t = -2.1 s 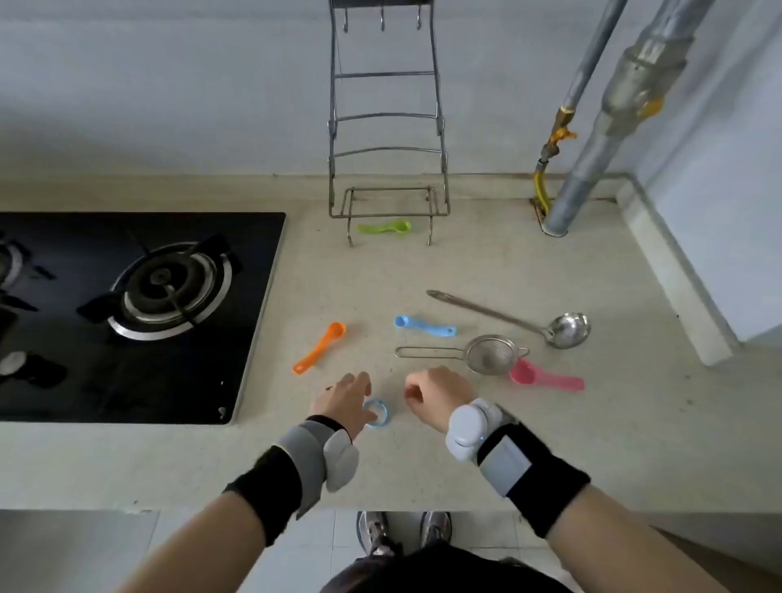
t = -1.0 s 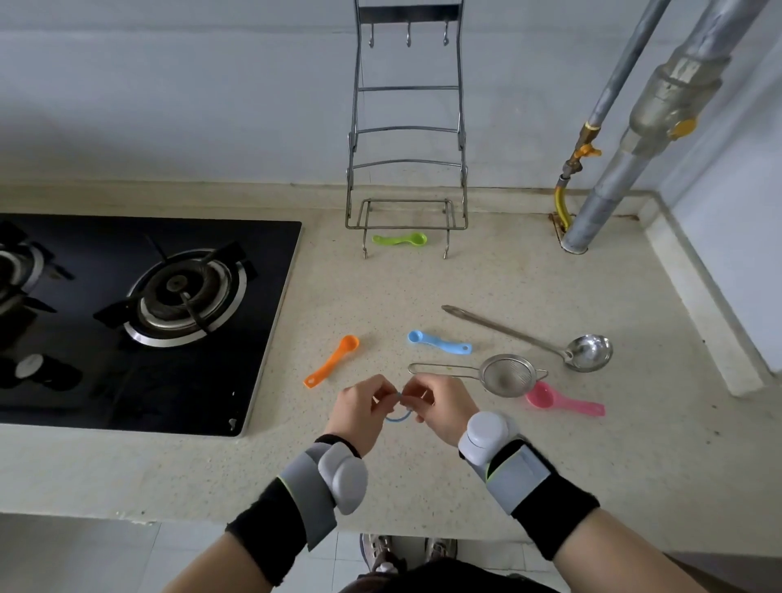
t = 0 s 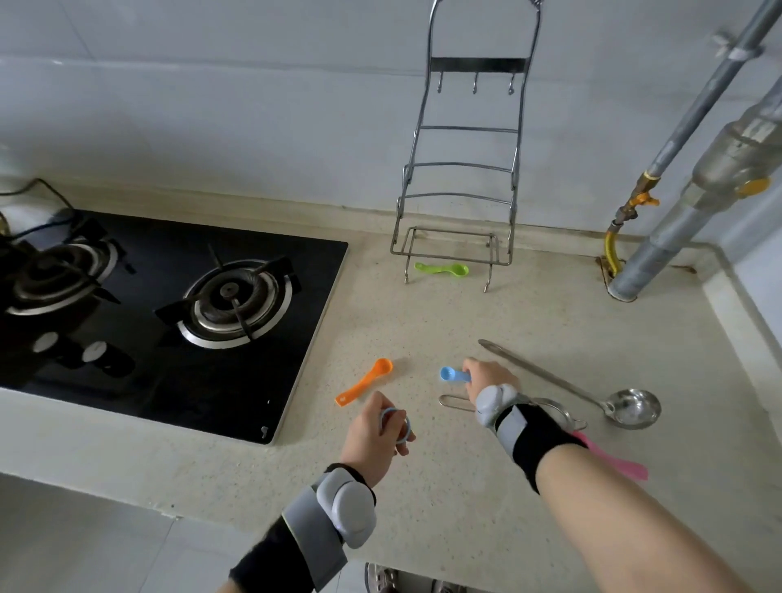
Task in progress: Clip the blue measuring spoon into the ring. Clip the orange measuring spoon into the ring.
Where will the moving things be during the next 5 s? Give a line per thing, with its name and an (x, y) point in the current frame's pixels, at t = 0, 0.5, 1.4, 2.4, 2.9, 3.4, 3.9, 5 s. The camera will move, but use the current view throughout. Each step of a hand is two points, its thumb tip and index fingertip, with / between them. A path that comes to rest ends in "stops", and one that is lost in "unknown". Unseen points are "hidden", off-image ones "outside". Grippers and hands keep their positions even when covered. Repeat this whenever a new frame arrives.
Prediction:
light blue plastic ring: (396, 425) (397, 398) (404, 381) (419, 388) (388, 370) (343, 365) (344, 353) (440, 366)
blue measuring spoon: (457, 374) (433, 370) (453, 400) (457, 420) (400, 406) (336, 422) (335, 406) hidden
orange measuring spoon: (365, 381) (365, 381) (365, 381) (365, 381) (363, 379) (361, 378) (354, 382) (494, 396)
left hand: (398, 408)/(398, 420) (402, 384)/(403, 394) (408, 366)/(408, 374) (422, 369)/(422, 382) (377, 357)/(381, 369) (335, 349)/(343, 363) (337, 337)/(345, 349) (438, 347)/(438, 359)
right hand: (475, 379)/(469, 374) (424, 359)/(429, 373) (430, 373)/(431, 377) (421, 376)/(435, 386) (389, 400)/(396, 419) (382, 375)/(364, 358) (375, 384)/(369, 379) (455, 348)/(448, 368)

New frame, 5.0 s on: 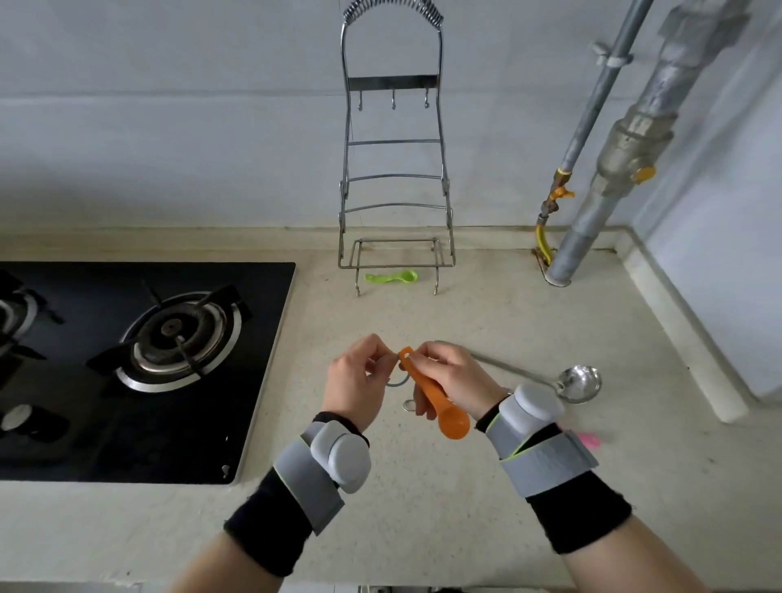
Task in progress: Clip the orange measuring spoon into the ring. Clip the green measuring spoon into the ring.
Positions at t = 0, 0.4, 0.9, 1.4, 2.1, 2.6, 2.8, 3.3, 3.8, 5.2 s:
light blue plastic ring: (396, 373) (393, 367) (391, 355) (356, 337) (332, 289) (359, 321) (372, 347) (378, 364) (385, 356) (397, 379)
blue measuring spoon: hidden hidden hidden (364, 377) (342, 337) (349, 366) (351, 378) (357, 413) (366, 400) (398, 410)
orange measuring spoon: (434, 394) (444, 397) (420, 407) (375, 372) (342, 325) (355, 362) (357, 388) (366, 403) (374, 390) (407, 410)
green measuring spoon: (392, 278) (392, 278) (392, 278) (392, 278) (389, 276) (379, 311) (395, 341) (417, 380) (424, 383) (463, 407)
left hand: (391, 355)/(392, 366) (395, 344)/(390, 359) (388, 338)/(390, 354) (350, 327)/(357, 334) (329, 277)/(335, 284) (356, 306)/(363, 312) (367, 329)/(372, 336) (377, 343)/(380, 353) (385, 334)/(389, 343) (411, 365)/(400, 376)
right hand: (408, 353)/(403, 373) (407, 357)/(416, 375) (393, 368)/(393, 386) (383, 340)/(398, 350) (388, 284)/(388, 273) (381, 320)/(380, 319) (384, 340)/(384, 346) (393, 366)/(395, 368) (398, 346)/(408, 370) (410, 394)/(411, 402)

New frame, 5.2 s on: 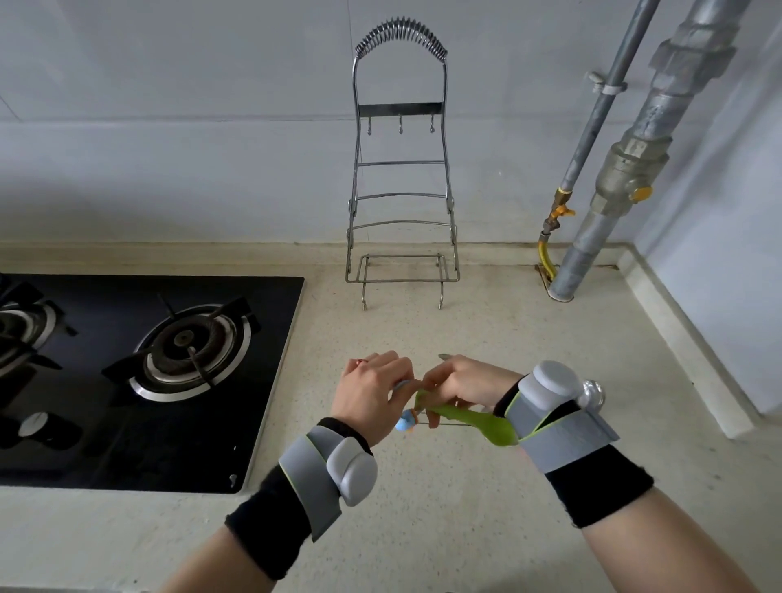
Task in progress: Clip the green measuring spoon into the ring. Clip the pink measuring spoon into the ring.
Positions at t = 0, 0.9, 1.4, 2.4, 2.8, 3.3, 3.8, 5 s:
light blue plastic ring: (402, 390) (423, 425) (434, 395) (482, 405) (469, 395) (437, 375) (395, 375) (401, 374)
blue measuring spoon: (403, 421) (410, 448) (417, 423) (455, 445) (445, 433) (414, 427) (374, 423) (386, 413)
orange measuring spoon: (412, 419) (420, 463) (424, 432) (465, 448) (453, 437) (421, 425) (384, 419) (397, 417)
green measuring spoon: (467, 417) (478, 436) (434, 425) (481, 446) (469, 434) (433, 423) (393, 411) (404, 414)
pink measuring spoon: hidden hidden hidden (564, 448) (569, 428) (463, 367) (412, 367) (449, 416)
left hand: (416, 376)/(405, 387) (426, 403)/(415, 411) (425, 382)/(426, 389) (478, 387)/(480, 399) (464, 375)/(468, 387) (429, 356)/(433, 370) (389, 356)/(391, 366) (397, 361)/(396, 367)
right hand: (415, 404)/(416, 412) (426, 426)/(430, 432) (439, 392)/(432, 386) (547, 453)/(547, 438) (561, 424)/(560, 431) (448, 374)/(448, 370) (407, 363)/(403, 382) (417, 371)/(411, 377)

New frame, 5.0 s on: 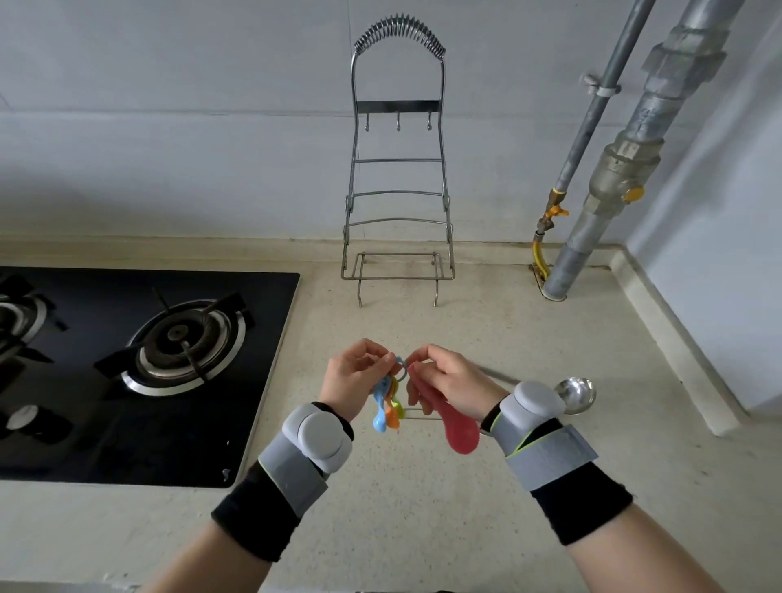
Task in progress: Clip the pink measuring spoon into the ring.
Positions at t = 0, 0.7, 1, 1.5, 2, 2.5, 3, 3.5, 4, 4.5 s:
light blue plastic ring: (396, 368) (404, 379) (408, 384) (414, 392) (404, 370) (411, 356) (415, 356) (422, 363) (420, 357) (419, 358)
blue measuring spoon: (380, 407) (387, 413) (403, 430) (392, 422) (395, 402) (403, 384) (400, 391) (409, 394) stops
orange measuring spoon: (391, 411) (394, 424) (412, 436) (402, 429) (404, 405) (412, 388) (407, 394) (417, 397) (412, 390) (417, 395)
green measuring spoon: (398, 407) (400, 425) (420, 434) (408, 424) (412, 406) (420, 392) (415, 395) (425, 399) (419, 393) (425, 397)
pink measuring spoon: (442, 408) (440, 415) (452, 420) (446, 426) (421, 408) (429, 392) (423, 396) (432, 399) (428, 394) (433, 397)
left hand: (392, 355)/(391, 361) (397, 362)/(385, 372) (403, 368)/(390, 379) (409, 382)/(401, 392) (390, 359)/(394, 371) (402, 350)/(404, 354) (402, 343)/(409, 343) (411, 351)/(416, 357) (407, 348)/(414, 352) (414, 353)/(414, 359)
right hand: (411, 365)/(406, 371) (404, 369)/(409, 386) (411, 381)/(414, 392) (410, 392)/(408, 401) (411, 372)/(410, 372) (422, 347)/(421, 353) (418, 344)/(419, 347) (423, 351)/(423, 351) (419, 348)/(416, 344) (420, 343)/(418, 348)

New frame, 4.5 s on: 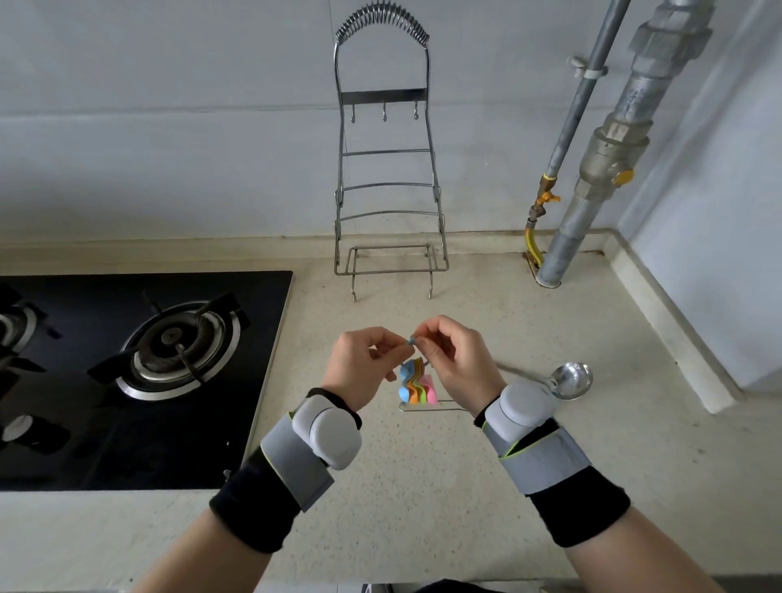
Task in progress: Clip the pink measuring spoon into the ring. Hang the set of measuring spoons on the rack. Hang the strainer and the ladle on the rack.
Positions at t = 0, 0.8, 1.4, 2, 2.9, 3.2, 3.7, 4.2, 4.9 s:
light blue plastic ring: (414, 350) (415, 353) (374, 179) (357, 121) (356, 131) stops
blue measuring spoon: (406, 383) (404, 395) (369, 243) (355, 173) stops
orange measuring spoon: (414, 388) (413, 396) (379, 244) (363, 176) stops
green measuring spoon: (422, 389) (420, 397) (387, 245) (370, 178) (363, 176) stops
pink measuring spoon: (430, 389) (428, 397) (396, 246) (378, 182) (370, 178) stops
small metal mesh strainer: (446, 406) (446, 406) (446, 406) (446, 406) (446, 406) (478, 388) (474, 376) (485, 355) (474, 368)
left hand: (410, 346)/(410, 352) (412, 352)/(413, 350) (368, 175)/(368, 175) (348, 114)/(344, 119) (416, 304)/(409, 303) (455, 402)/(448, 396) (454, 394)/(449, 415) (433, 348)/(450, 362) (428, 362)/(443, 376)
right hand: (416, 335)/(413, 340) (416, 339)/(416, 345) (377, 168)/(379, 170) (364, 129)/(364, 131) (452, 300)/(448, 297) (460, 392)/(465, 372) (457, 404)/(474, 378) (496, 371)/(500, 354) (531, 383)/(535, 378)

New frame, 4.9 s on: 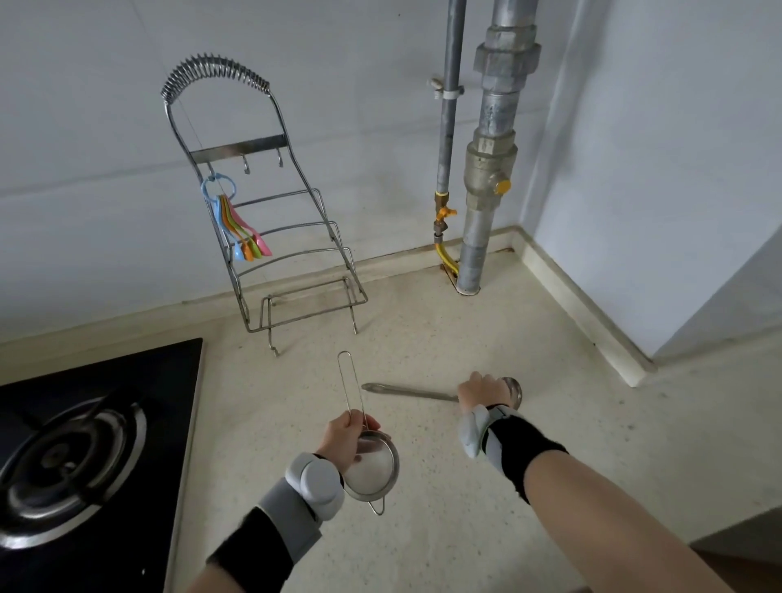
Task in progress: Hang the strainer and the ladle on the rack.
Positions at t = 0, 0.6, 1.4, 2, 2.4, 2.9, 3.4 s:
small metal mesh strainer: (367, 451) (357, 466) (279, 341) (258, 302) (242, 253) (255, 255) (262, 256)
steel ladle: (450, 396) (422, 438) (204, 259) (182, 220) (123, 169) (155, 155) (193, 164)
left hand: (357, 413)/(373, 426) (350, 426)/(368, 438) (271, 304)/(295, 315) (262, 267)/(278, 280) (257, 219)/(275, 234) (270, 239)/(282, 248) (279, 259)/(289, 256)
right hand: (467, 403)/(472, 394) (455, 431)/(457, 423) (335, 289)/(333, 318) (325, 249)/(311, 265) (297, 203)/(308, 249) (292, 208)/(301, 243) (310, 216)/(312, 256)

